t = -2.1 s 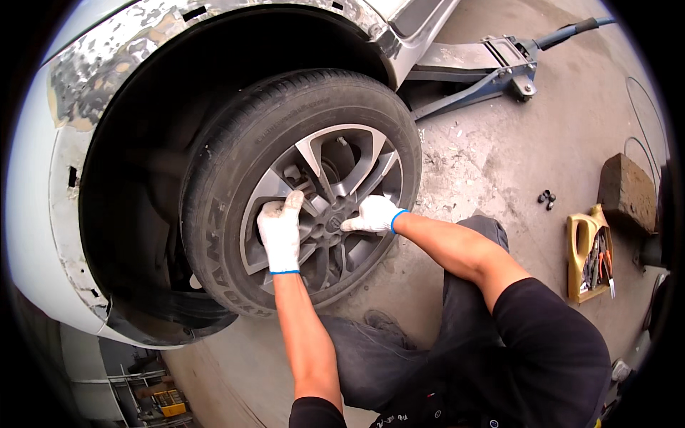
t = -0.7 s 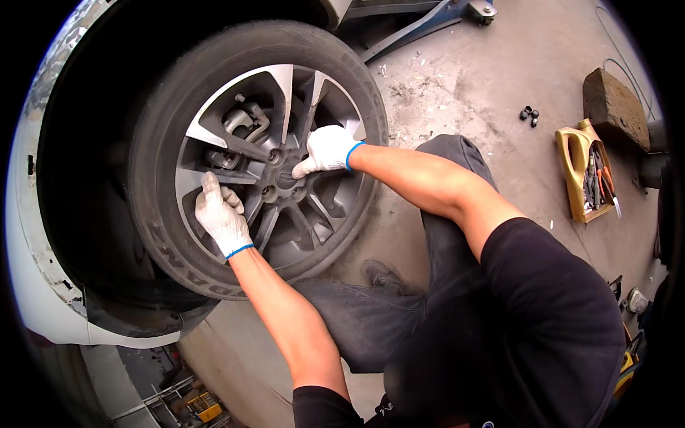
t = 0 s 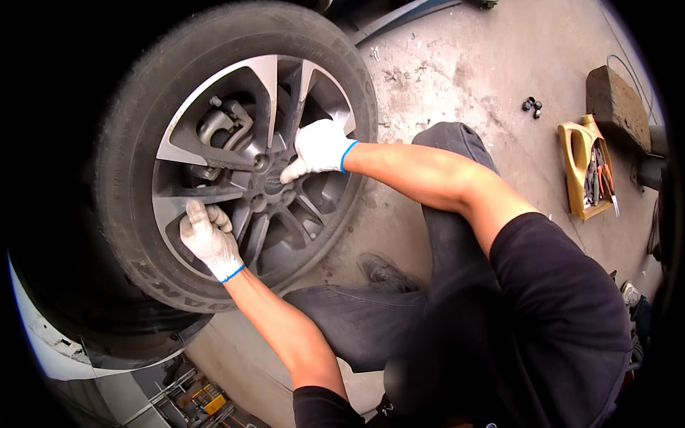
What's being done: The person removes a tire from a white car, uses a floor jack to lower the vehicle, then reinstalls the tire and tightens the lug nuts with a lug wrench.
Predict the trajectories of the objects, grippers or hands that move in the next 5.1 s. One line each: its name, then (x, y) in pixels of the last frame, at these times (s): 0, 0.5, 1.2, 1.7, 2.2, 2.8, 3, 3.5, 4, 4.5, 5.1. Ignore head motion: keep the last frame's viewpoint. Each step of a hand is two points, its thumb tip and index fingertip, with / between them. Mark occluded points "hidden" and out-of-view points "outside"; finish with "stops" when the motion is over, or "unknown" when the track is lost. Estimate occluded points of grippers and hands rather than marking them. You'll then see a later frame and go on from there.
car wheel with tire: (240, 158) (233, 153) (237, 162) (234, 160) (229, 158) (232, 163) (230, 159) (224, 159) stops
metal lug nut: hidden hidden hidden hidden hidden hidden hidden hidden hidden (298, 198) (279, 197)
left hand: (189, 201)/(207, 222) (198, 205)/(218, 212) (229, 225)/(222, 222) (236, 208)/(228, 217) (230, 208)/(227, 210) (237, 194)/(240, 215) (230, 200)/(237, 201) (278, 193)/(314, 190) (294, 193)/(328, 191) (294, 194)/(306, 204) (277, 197)/(291, 192)
right hand: (286, 185)/(318, 154) (282, 177)/(315, 151) (287, 189)/(306, 157) (291, 180)/(315, 156) (287, 180)/(316, 156) (292, 169)/(316, 144) (298, 164)/(314, 139) (306, 219)/(307, 202) (309, 215)/(319, 199) (302, 205)/(307, 194) (283, 209)/(293, 196)

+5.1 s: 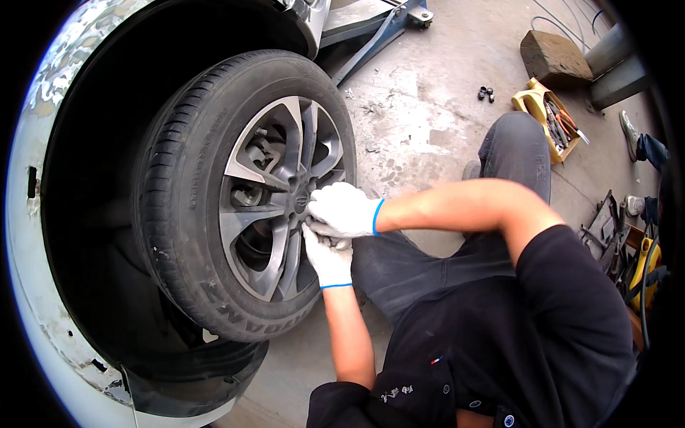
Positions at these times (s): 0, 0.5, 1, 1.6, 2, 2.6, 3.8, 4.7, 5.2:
metal lug nut: (308, 217) (293, 219) (293, 220) (294, 217) (294, 216) (295, 215) (295, 212) (297, 215) (293, 219)
left hand: (303, 223)/(315, 215) (316, 256)/(328, 254) (319, 258)/(331, 255) (321, 257)/(333, 253) (320, 258)/(334, 254) (320, 258)/(334, 255) (312, 263)/(324, 256) (316, 262)/(324, 257) (311, 250)/(319, 242)
right hand: (314, 226)/(320, 214) (295, 229)/(302, 220) (296, 221)/(302, 216) (295, 217)/(305, 221) (295, 221)/(306, 220) (298, 221)/(306, 214) (297, 219)/(306, 214) (297, 221)/(306, 216) (321, 253)/(323, 243)

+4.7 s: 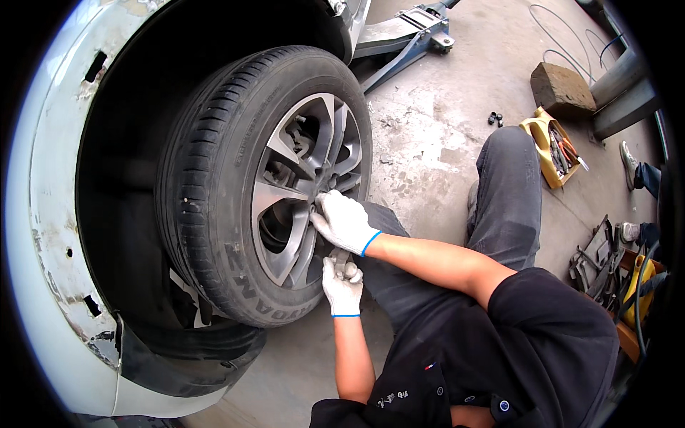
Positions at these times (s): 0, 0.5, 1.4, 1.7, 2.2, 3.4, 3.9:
metal lug nut: hidden (331, 240) (330, 181) stops
left hand: (325, 259)/(334, 254) (321, 246)/(330, 240) (329, 246)/(337, 239) (331, 252)/(339, 245) (331, 255)/(340, 248) stops
right hand: (315, 213)/(324, 210) (334, 248)/(336, 239) (331, 182)/(339, 185) stops

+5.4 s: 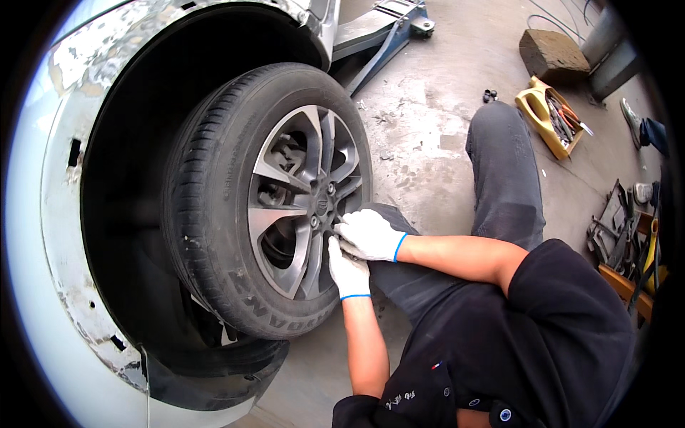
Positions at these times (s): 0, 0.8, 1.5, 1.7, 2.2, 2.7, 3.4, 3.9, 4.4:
metal lug nut: (338, 235) (314, 188) stops
left hand: (329, 239)/(341, 226) (336, 252)/(351, 244) (337, 255)/(353, 247) (338, 254)/(353, 246) (336, 256)/(351, 248) (336, 257)/(350, 249) (336, 260)/(350, 251) stops
right hand: (341, 241)/(343, 231) (316, 195)/(320, 190) (314, 189)/(317, 188) (313, 186)/(319, 187) (313, 189)/(324, 194) (314, 189)/(320, 191) (313, 187)/(323, 194) (315, 192)/(319, 190) (316, 192)/(321, 186)

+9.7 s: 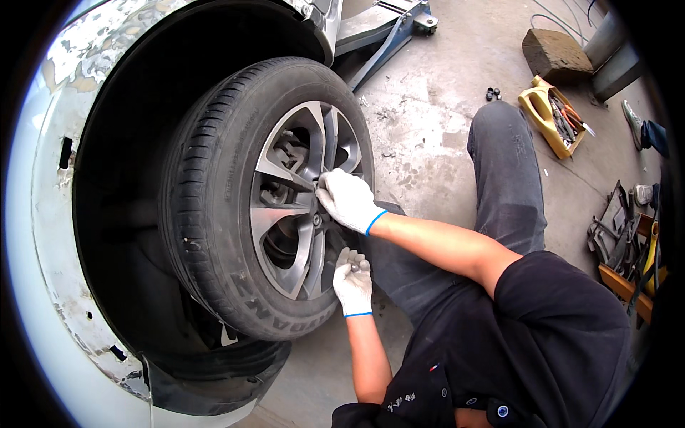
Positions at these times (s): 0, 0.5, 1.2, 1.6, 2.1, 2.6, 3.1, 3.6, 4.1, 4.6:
metal lug nut: (354, 267) (350, 259) (338, 238) (340, 235) (336, 219) (332, 215) stops
left hand: (345, 264)/(346, 250) (348, 258)/(346, 245) (336, 251)/(336, 235) (334, 245)/(337, 233) (332, 249)/(336, 233) (339, 265)/(340, 253) stops
right hand: (317, 191)/(327, 191) (316, 187)/(327, 191) (347, 249)/(354, 246) (345, 248)/(352, 243) (339, 225)/(348, 221) (331, 220)/(340, 221) (330, 218)/(341, 222) (331, 220)/(341, 220) (331, 216)/(341, 225) (331, 216)/(342, 228)

